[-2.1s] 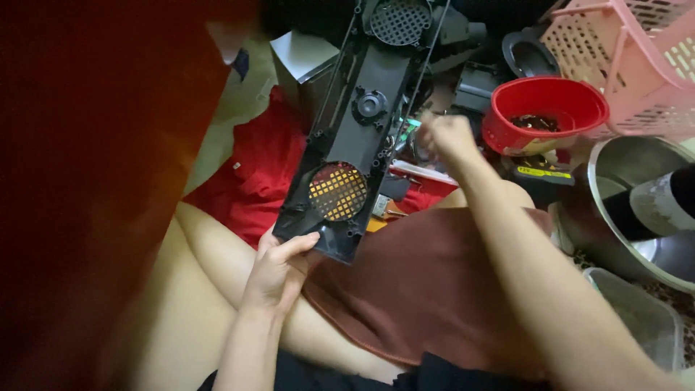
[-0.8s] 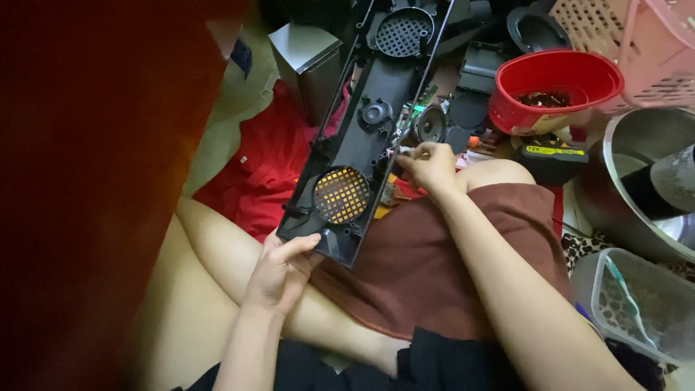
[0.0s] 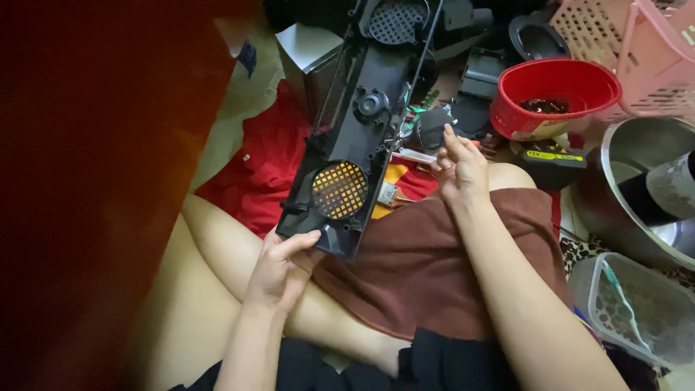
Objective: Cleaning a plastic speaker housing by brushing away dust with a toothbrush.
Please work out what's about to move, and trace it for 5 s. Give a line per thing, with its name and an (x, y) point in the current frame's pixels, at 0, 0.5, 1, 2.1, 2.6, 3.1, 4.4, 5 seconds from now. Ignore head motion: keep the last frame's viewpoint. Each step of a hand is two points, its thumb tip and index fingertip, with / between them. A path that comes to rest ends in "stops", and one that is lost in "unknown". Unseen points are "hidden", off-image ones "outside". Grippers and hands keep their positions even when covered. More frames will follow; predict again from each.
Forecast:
black plastic speaker housing: (369, 108) (360, 97) (362, 99) (372, 103) (363, 94) (369, 96) (373, 90) (365, 82)
orange-handled paintbrush: (392, 195) (392, 195) (392, 195) (380, 197) (381, 185) (419, 103) (403, 113) (403, 113)
small flat black pad: (432, 127) (437, 155) (463, 143) (457, 146) stops
yellow-handled screwdriver: hidden hidden hidden hidden hidden hidden (418, 181) (400, 182)
right hand: (448, 124)/(454, 137) (432, 151)/(441, 151) (465, 143)/(471, 153) (397, 198)/(400, 196) (386, 195)/(395, 188) (417, 103)/(413, 121) (379, 173)/(382, 178) (383, 168)/(389, 173)

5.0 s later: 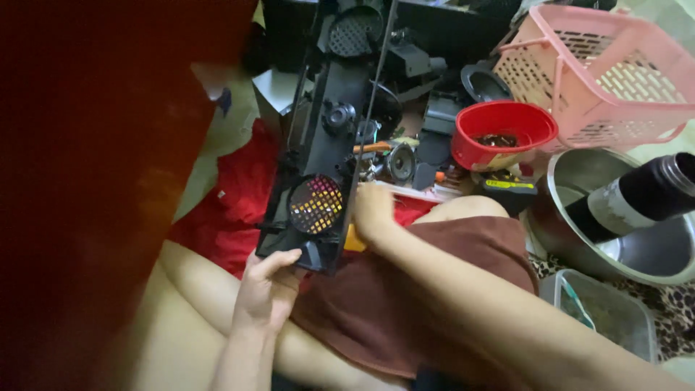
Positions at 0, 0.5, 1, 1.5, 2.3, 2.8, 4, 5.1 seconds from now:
black plastic speaker housing: (338, 119) (331, 121) (337, 121) (336, 124) (338, 128) (339, 133) (473, 241) (505, 183)
yellow-handled screwdriver: (374, 208) (360, 210) (360, 210) (360, 210) (360, 210) (360, 210) (360, 210) hidden
small cream-colored wrapped tool: hidden hidden hidden hidden (410, 208) (420, 179) (437, 175) (437, 175)
left hand: (293, 256)/(297, 224) (290, 257)/(293, 226) (292, 256)/(294, 225) (290, 258)/(294, 225) (298, 254)/(287, 226) (301, 257)/(293, 232) (338, 262)/(350, 242) (362, 135)/(363, 125)
right hand: (358, 197)/(363, 201) (393, 195)/(395, 199) (428, 194)/(427, 188) (418, 190)/(421, 191) (410, 210)/(414, 207) (431, 182)/(427, 173) (667, 242)/(594, 209) (655, 222)/(615, 200)

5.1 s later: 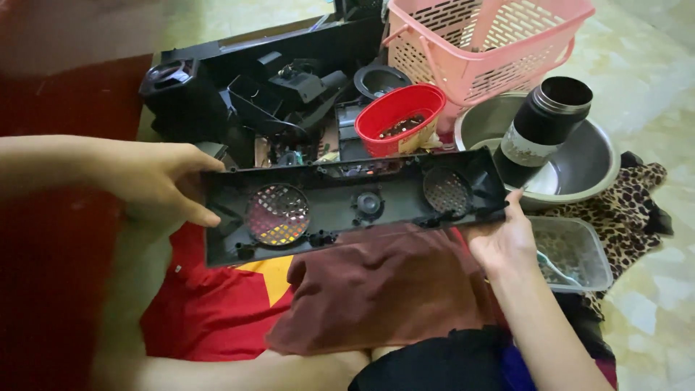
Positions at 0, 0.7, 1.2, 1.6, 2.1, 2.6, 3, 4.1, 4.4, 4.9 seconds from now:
black plastic speaker housing: (366, 205) (369, 193) (353, 204) (361, 201) (375, 242) (375, 244) (376, 243) (374, 243) (371, 244) (371, 248)
teal and white toothbrush: (554, 268) (554, 268) (554, 268) (554, 268) (541, 258) (529, 248) (524, 242) (535, 215) (528, 212) (551, 171)
left hand: (204, 222)/(209, 209) (227, 197)/(240, 189) (189, 214)/(204, 197) (206, 207)/(215, 200) (253, 243)/(254, 249) (250, 245)/(253, 249) (249, 247)/(257, 251) (248, 247)/(256, 252) (244, 252)/(254, 256) (243, 269)/(255, 267)
right hand: (519, 185)/(483, 174) (516, 186)/(483, 173) (500, 182)/(467, 172) (514, 178)/(479, 170) (503, 214)/(501, 217) (533, 231)/(530, 222) (533, 247)/(535, 235) (544, 190)/(540, 189) (536, 192)/(528, 193) (623, 132)/(604, 144)

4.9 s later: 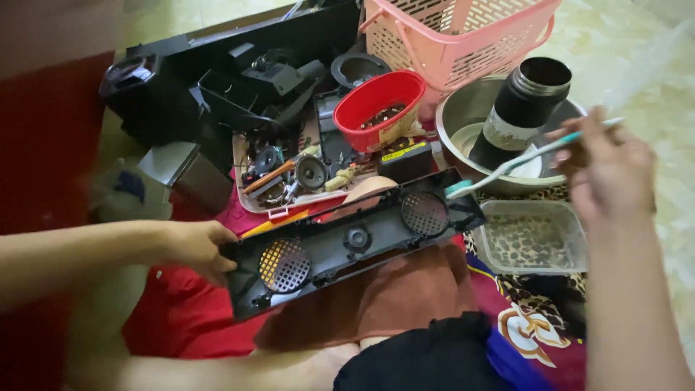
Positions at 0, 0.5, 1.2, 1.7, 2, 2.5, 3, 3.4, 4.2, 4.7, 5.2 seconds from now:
black plastic speaker housing: (356, 240) (359, 251) (344, 276) (273, 330) (264, 333) (268, 330) stops
teal and white toothbrush: (534, 154) (480, 216) (453, 247) (352, 286) (338, 272) (336, 273) (343, 268) (344, 267) (337, 273) stops
left hand: (226, 267)/(240, 265) (223, 286)/(239, 269) (222, 316)/(247, 303) (120, 389)/(148, 367) (121, 389)/(144, 370) (129, 387)/(146, 374) (130, 381)/(150, 369) (133, 378)/(154, 364) (127, 378)/(147, 365) stops
right hand: (597, 110)/(579, 124) (503, 175)/(501, 176) (494, 204)/(484, 200) (390, 226)/(393, 214) (379, 214)/(383, 203) (377, 216)/(378, 208) (384, 215)/(382, 202) (385, 214)/(386, 200) (380, 214)/(378, 205) (380, 218)/(374, 205) (381, 219)/(373, 209)

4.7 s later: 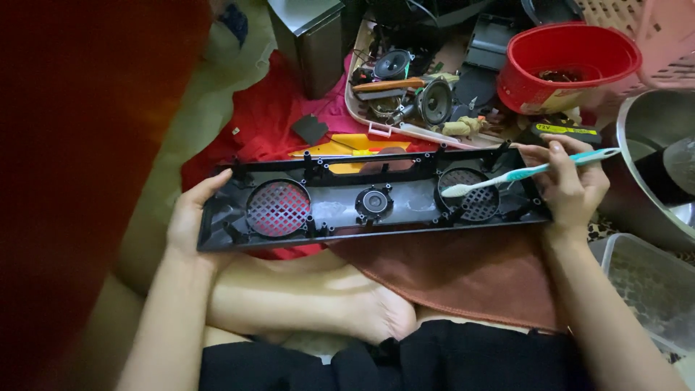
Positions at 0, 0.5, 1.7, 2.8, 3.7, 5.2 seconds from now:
black plastic speaker housing: (374, 202) (374, 202) (381, 201) (410, 199) (432, 201) (433, 203)
teal and white toothbrush: (528, 173) (528, 175) (550, 184) (472, 140) (404, 180) (402, 187)
left hand: (223, 176)/(242, 174) (225, 174)/(241, 173) (224, 167)/(240, 168) (246, 161)/(288, 172) (270, 157)/(294, 163) (268, 160)/(290, 179)
right hand: (558, 152)/(555, 136) (554, 156)/(546, 141) (596, 156)/(560, 153) (516, 107)/(506, 104) (436, 150)/(421, 169) (439, 155)/(422, 175)

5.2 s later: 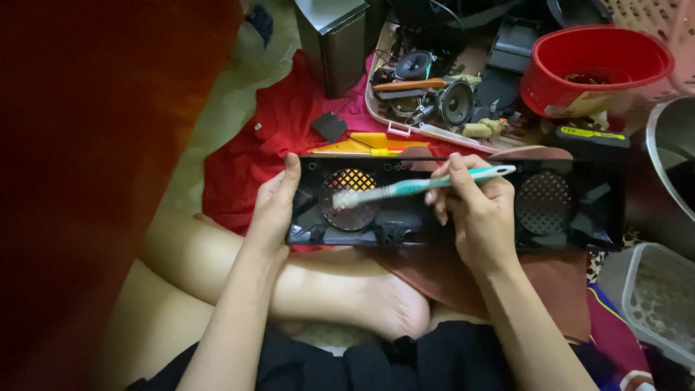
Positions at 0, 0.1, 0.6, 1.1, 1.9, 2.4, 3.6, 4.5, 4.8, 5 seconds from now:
left hand: (291, 158)/(311, 177) (292, 159)/(311, 176) (285, 156)/(311, 176) (277, 144)/(311, 168) (290, 140)/(314, 165) stops

